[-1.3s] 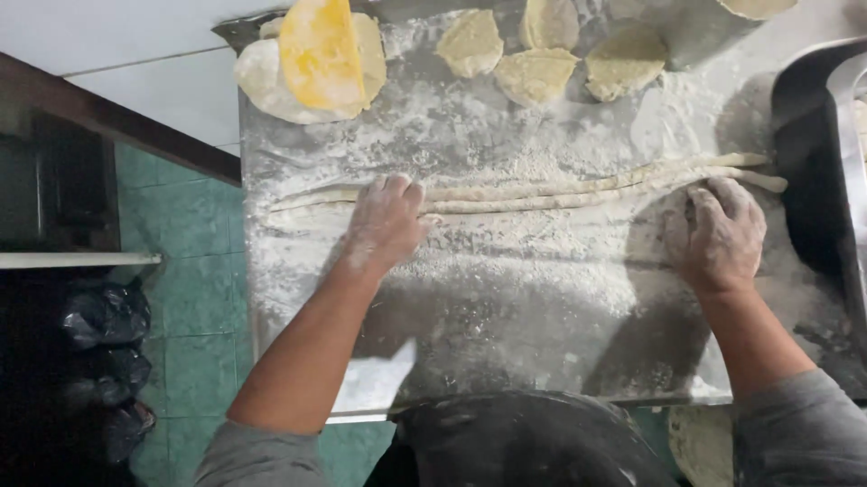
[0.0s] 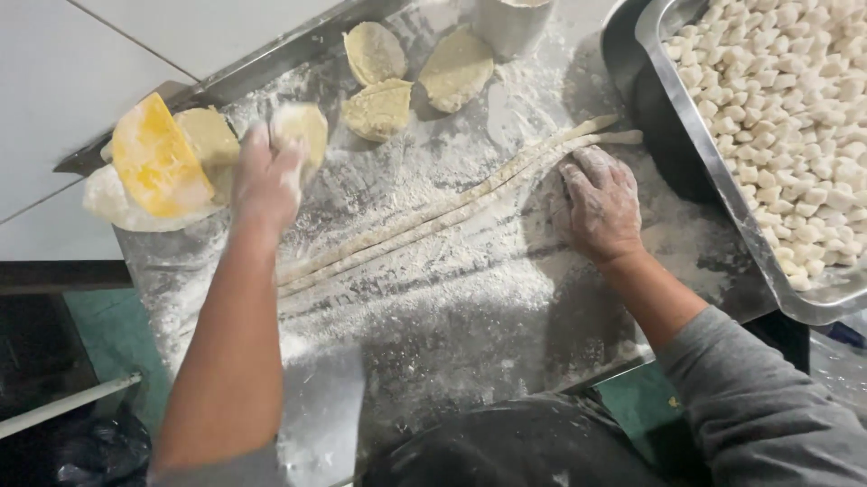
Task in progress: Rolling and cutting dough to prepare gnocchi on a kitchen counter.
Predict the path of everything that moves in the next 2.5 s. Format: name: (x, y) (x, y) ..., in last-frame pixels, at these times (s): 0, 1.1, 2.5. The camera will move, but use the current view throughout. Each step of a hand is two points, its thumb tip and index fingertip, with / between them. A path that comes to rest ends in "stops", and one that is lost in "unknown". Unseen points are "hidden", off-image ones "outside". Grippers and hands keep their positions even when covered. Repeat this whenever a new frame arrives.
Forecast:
pale yellow dough chunk: (299, 135) (367, 469) hidden
left hand: (300, 146)/(291, 134) (383, 451)/(361, 417) (409, 380)/(402, 360)
right hand: (556, 193)/(564, 167) (284, 388)/(278, 358) (381, 435)/(368, 394)

